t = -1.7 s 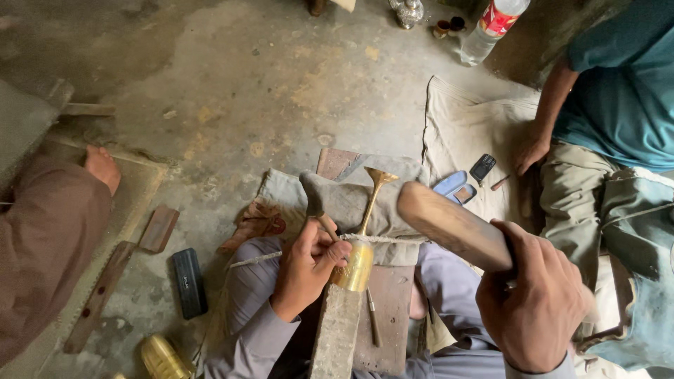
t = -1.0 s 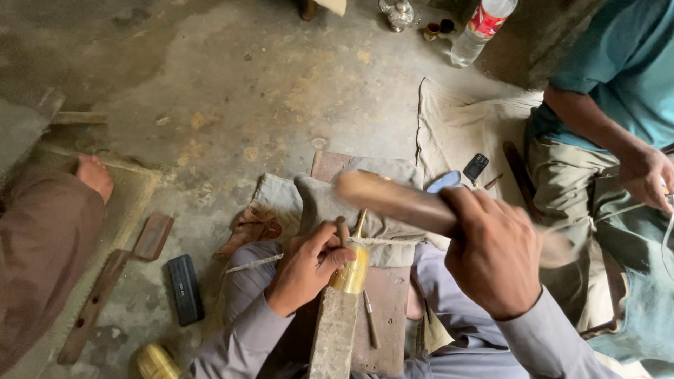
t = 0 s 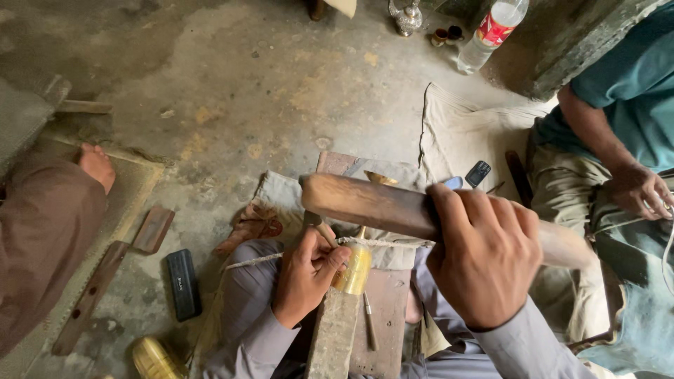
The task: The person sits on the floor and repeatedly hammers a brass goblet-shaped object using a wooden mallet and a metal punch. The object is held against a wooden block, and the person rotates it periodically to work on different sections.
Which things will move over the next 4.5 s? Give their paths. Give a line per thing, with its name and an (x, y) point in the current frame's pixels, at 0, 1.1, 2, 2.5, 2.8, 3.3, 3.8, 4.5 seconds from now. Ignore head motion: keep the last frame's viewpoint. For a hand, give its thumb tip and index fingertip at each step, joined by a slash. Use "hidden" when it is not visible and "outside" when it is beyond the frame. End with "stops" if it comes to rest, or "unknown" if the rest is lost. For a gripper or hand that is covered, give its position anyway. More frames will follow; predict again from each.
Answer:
wooden mallet stick: (442, 219) (427, 207) (511, 309) (465, 288) (480, 257) (476, 223) (476, 201) (468, 189)
metal punch: (329, 238) (335, 235) (384, 263) (379, 263) (364, 247) (342, 222) (349, 217) (342, 219)
left hand: (345, 248)/(333, 243) (352, 249)/(340, 245) (357, 261)/(396, 257) (354, 260)/(392, 260) (369, 264)/(367, 243) (358, 234)/(343, 227) (364, 232)/(346, 230) (362, 234)/(343, 234)
right hand: (450, 224)/(437, 190) (443, 208)/(427, 177) (489, 311)/(510, 281) (465, 291)/(481, 265) (472, 271)/(486, 237) (477, 232)/(461, 194) (475, 210)/(467, 169) (460, 193)/(440, 161)

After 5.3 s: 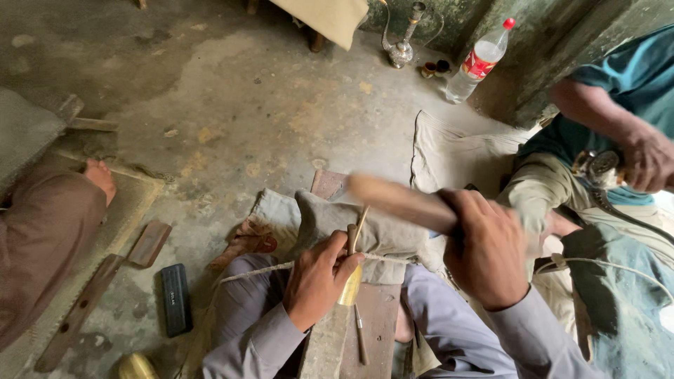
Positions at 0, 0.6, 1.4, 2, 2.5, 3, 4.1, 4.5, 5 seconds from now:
wooden mallet stick: (442, 216) (471, 257) (485, 282) (467, 293) (466, 283) (454, 246) (423, 206) (427, 233) (439, 255)
metal punch: (352, 241) (365, 249) (375, 249) (378, 265) (372, 260) (357, 246) (341, 244) (348, 247) (368, 260)
left hand: (361, 256)/(344, 249) (368, 266)/(358, 251) (372, 269)/(374, 240) (370, 278)/(382, 257) (370, 278)/(371, 256) (361, 268)/(352, 250) (354, 261)/(338, 251) (356, 265)/(346, 251) (367, 281)/(365, 257)
right hand: (457, 231)/(443, 197) (468, 264)/(459, 231) (468, 301)/(483, 272) (462, 312)/(473, 284) (467, 295)/(475, 257) (453, 270)/(453, 238) (408, 231)/(429, 214) (420, 241)/(424, 224) (424, 275)/(435, 255)

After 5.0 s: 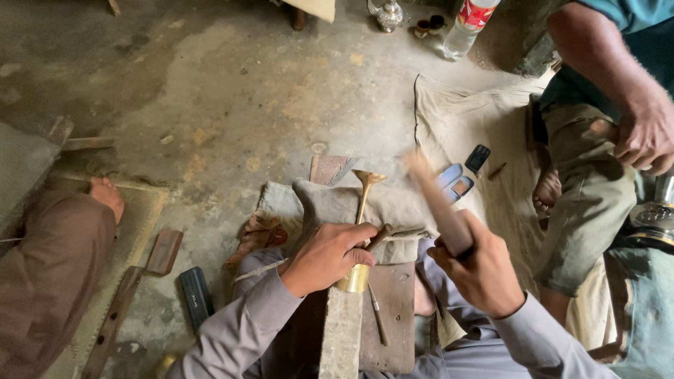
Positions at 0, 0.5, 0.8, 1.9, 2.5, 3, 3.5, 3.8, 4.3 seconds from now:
wooden mallet stick: (451, 226) (475, 225) (451, 221) (471, 246) (470, 219) (473, 234) (475, 231) (486, 247) (390, 276)
metal punch: (376, 240) (372, 229) (371, 233) (388, 234) (362, 236) (361, 239) (371, 235) (387, 237) (329, 253)
left hand: (377, 261)/(373, 237) (376, 251)/(364, 228) (376, 253)/(366, 231) (386, 255)/(384, 231) (374, 251)/(360, 231) (371, 252)/(357, 237) (377, 253)/(365, 236) (386, 258)/(379, 238) (337, 267)/(325, 251)
right hand: (437, 249)/(446, 227) (443, 253)/(459, 231) (448, 241)/(454, 213) (470, 264)/(474, 235) (464, 229)/(460, 200) (484, 246)/(474, 212) (478, 249)/(479, 226) (489, 268)/(492, 246) (365, 289)/(370, 265)

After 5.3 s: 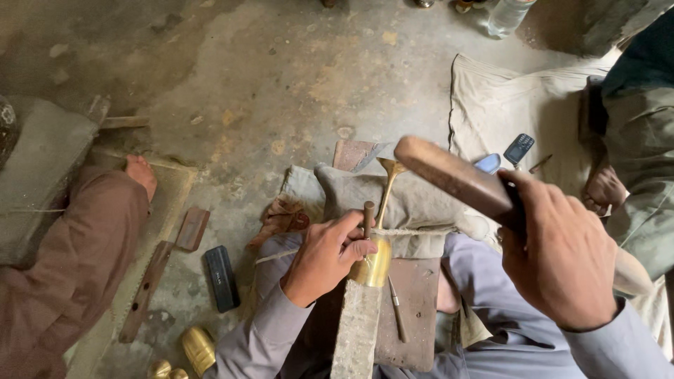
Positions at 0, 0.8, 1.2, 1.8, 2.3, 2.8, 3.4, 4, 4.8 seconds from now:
wooden mallet stick: (511, 208) (491, 192) (461, 172) (462, 180) (467, 228) (531, 220) (496, 260) (477, 199) (395, 168)
metal punch: (368, 222) (365, 222) (358, 223) (341, 236) (336, 245) (377, 226) (383, 249) (349, 221) (334, 228)
left hand: (376, 244)/(365, 225) (375, 240)/(361, 222) (374, 241)/(357, 231) (364, 247)/(346, 249) (364, 243)/(352, 233) (382, 249)/(374, 228) (381, 264)/(384, 241) (367, 238)/(355, 227) (359, 234)/(344, 238)
right hand: (501, 229)/(511, 174) (489, 200)/(476, 157) (470, 187)/(453, 158) (450, 183)/(421, 165) (495, 242)/(467, 186) (509, 241)/(521, 192) (501, 272)/(497, 223) (502, 213)/(485, 166) (396, 169)/(377, 139)

